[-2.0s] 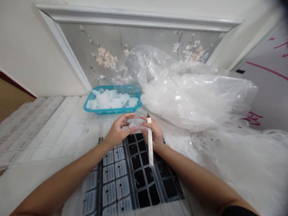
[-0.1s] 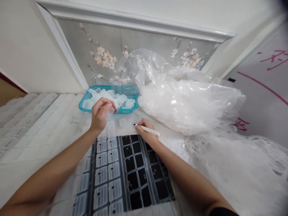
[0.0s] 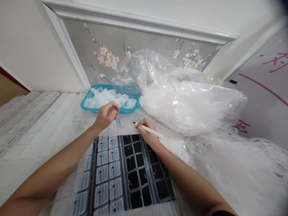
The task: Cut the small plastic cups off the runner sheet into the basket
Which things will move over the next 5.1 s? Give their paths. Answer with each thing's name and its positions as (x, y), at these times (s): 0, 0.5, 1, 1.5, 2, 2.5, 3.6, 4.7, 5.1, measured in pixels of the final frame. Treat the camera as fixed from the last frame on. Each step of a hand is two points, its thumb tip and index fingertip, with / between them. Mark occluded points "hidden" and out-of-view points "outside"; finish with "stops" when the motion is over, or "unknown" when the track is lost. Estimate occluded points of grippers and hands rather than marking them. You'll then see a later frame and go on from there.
white craft knife: (148, 130) (143, 130) (141, 132) (148, 138) (139, 139) (140, 146) (143, 151) (149, 147) (140, 149)
small clear plastic cup: (112, 112) (110, 115) (108, 118) (105, 123) hidden hidden (84, 126) (99, 124) (104, 123)
small clear plastic cup: hidden hidden hidden (117, 112) (119, 111) (118, 121) (115, 117) (120, 118) (121, 115)
left hand: (117, 111)/(119, 112) (124, 125)/(128, 121) (126, 121)/(127, 122) (112, 105)/(115, 108) (106, 112)/(108, 103) (116, 127)/(118, 131) (102, 105)/(100, 114) (111, 131)/(117, 129) (103, 103)/(114, 108)
right hand: (137, 125)/(139, 127) (132, 126)/(134, 129) (132, 128)/(134, 130) (135, 123)/(130, 116) (122, 125)/(118, 124) (120, 133)/(119, 130) (125, 131)/(114, 116) (123, 129)/(121, 126) (121, 126)/(121, 126)

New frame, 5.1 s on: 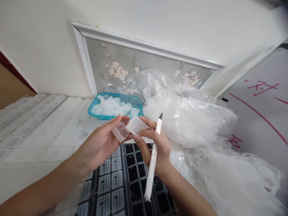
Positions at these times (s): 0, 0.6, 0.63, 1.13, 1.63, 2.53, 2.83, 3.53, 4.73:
white craft knife: (153, 157) (141, 154) (141, 154) (144, 144) (140, 148) outside outside outside outside
small clear plastic cup: (120, 131) (124, 130) (125, 131) (105, 98) (98, 102) hidden hidden hidden hidden
small clear plastic cup: (136, 125) (129, 131) (129, 131) (108, 97) (100, 102) hidden hidden hidden hidden
left hand: (121, 114)/(129, 119) (123, 117)/(130, 114) (124, 118)/(130, 114) (110, 104)/(107, 94) (101, 102)/(100, 99) outside outside outside outside
right hand: (136, 136)/(136, 135) (127, 139)/(126, 135) (129, 138)/(127, 135) (133, 131)/(136, 114) (127, 138)/(127, 122) outside outside outside outside

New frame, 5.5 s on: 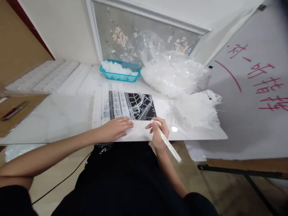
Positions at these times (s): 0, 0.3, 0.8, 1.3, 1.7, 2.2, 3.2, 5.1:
white craft knife: (165, 139) (150, 133) (151, 127) (184, 125) (150, 132) (148, 132) (156, 135) (141, 145)
right hand: (153, 122)/(150, 122) (141, 124)/(145, 123) (149, 116)/(147, 118) (175, 113)/(178, 113) (140, 126)/(144, 128) (138, 127)/(141, 131) (142, 128)/(146, 131) (127, 137)/(126, 139)

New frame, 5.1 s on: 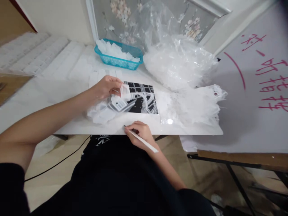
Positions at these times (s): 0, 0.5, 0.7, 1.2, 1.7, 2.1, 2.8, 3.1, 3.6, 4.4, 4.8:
white craft knife: (141, 139) (138, 131) (133, 130) (137, 130) (139, 128) (141, 125) (139, 121) (136, 123) (144, 118) (143, 127) (141, 129)
small clear plastic cup: hidden hidden hidden (129, 115) (130, 114) (131, 114) (135, 114) (135, 114) (145, 111) (134, 112) (132, 113)
right hand: (127, 131)/(126, 132) (129, 123)/(130, 113) (126, 122)/(127, 115) (133, 116)/(132, 115) (134, 116)/(132, 114) (138, 111)/(136, 112) (138, 111)/(137, 107) (133, 113)/(133, 112) (144, 108)/(144, 106) (135, 115)/(137, 104) (134, 117)/(136, 104)

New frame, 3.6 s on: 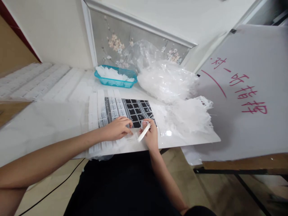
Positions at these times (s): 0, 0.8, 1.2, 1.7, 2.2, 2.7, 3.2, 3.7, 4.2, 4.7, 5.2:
white craft knife: (144, 132) (145, 142) (143, 145) (154, 148) (147, 146) (147, 146) (146, 144) (144, 144) (144, 144) (142, 146) (143, 144)
small clear plastic cup: (144, 125) (135, 127) (133, 128) (116, 120) hidden hidden hidden (103, 113) (114, 131) (117, 124) (123, 124)
small clear plastic cup: hidden hidden hidden hidden hidden hidden hidden (112, 104) (126, 125) (129, 130) (134, 130)
left hand: (128, 131)/(132, 135) (132, 125)/(130, 127) (130, 125)/(129, 125) (118, 121)/(119, 123) (122, 140)/(123, 141) (122, 143)/(119, 142) (123, 142)/(117, 142) (111, 98)/(105, 104) (128, 118)/(125, 123) (123, 111)/(124, 113) (126, 120)/(128, 119)
right hand: (143, 122)/(143, 121) (136, 130)/(137, 119) (135, 132)/(136, 120) (147, 136)/(135, 132) (135, 140)/(139, 145) (135, 140)/(139, 145) (134, 142)/(138, 145) (133, 142)/(138, 145) (132, 129)/(132, 122) (132, 129)/(131, 124) (137, 127)/(135, 122)

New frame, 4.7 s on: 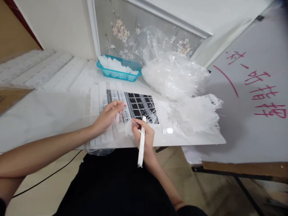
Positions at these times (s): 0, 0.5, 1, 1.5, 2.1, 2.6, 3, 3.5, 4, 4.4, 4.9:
white craft knife: (142, 142) (144, 140) (145, 136) (148, 147) (143, 140) (145, 140) (146, 140) (155, 130) (152, 132) (151, 129) (144, 130)
small clear plastic cup: (117, 118) (123, 118) (130, 119) (132, 119) (134, 122) (131, 104) (119, 59) hidden hidden hidden hidden
small clear plastic cup: (129, 125) (134, 125) (140, 121) (144, 126) (137, 123) (133, 104) (120, 60) hidden hidden hidden hidden
left hand: (125, 104)/(125, 107) (127, 115)/(129, 113) (130, 125)/(134, 114) (132, 125)/(134, 111) (132, 127)/(141, 117) (129, 107)/(131, 98) (121, 61)/(119, 56) (135, 110)/(138, 109) (133, 124)/(136, 124) (112, 92)/(112, 93) (126, 124)/(126, 121)
right hand: (133, 124)/(131, 119) (138, 123)/(136, 116) (137, 122)/(142, 113) (144, 126)/(147, 117) (136, 125)/(143, 113) (136, 123)/(142, 113) (140, 122)/(138, 114) (140, 124)/(144, 127) (140, 125)/(144, 128) (140, 125)/(145, 128) (133, 125)/(137, 128)

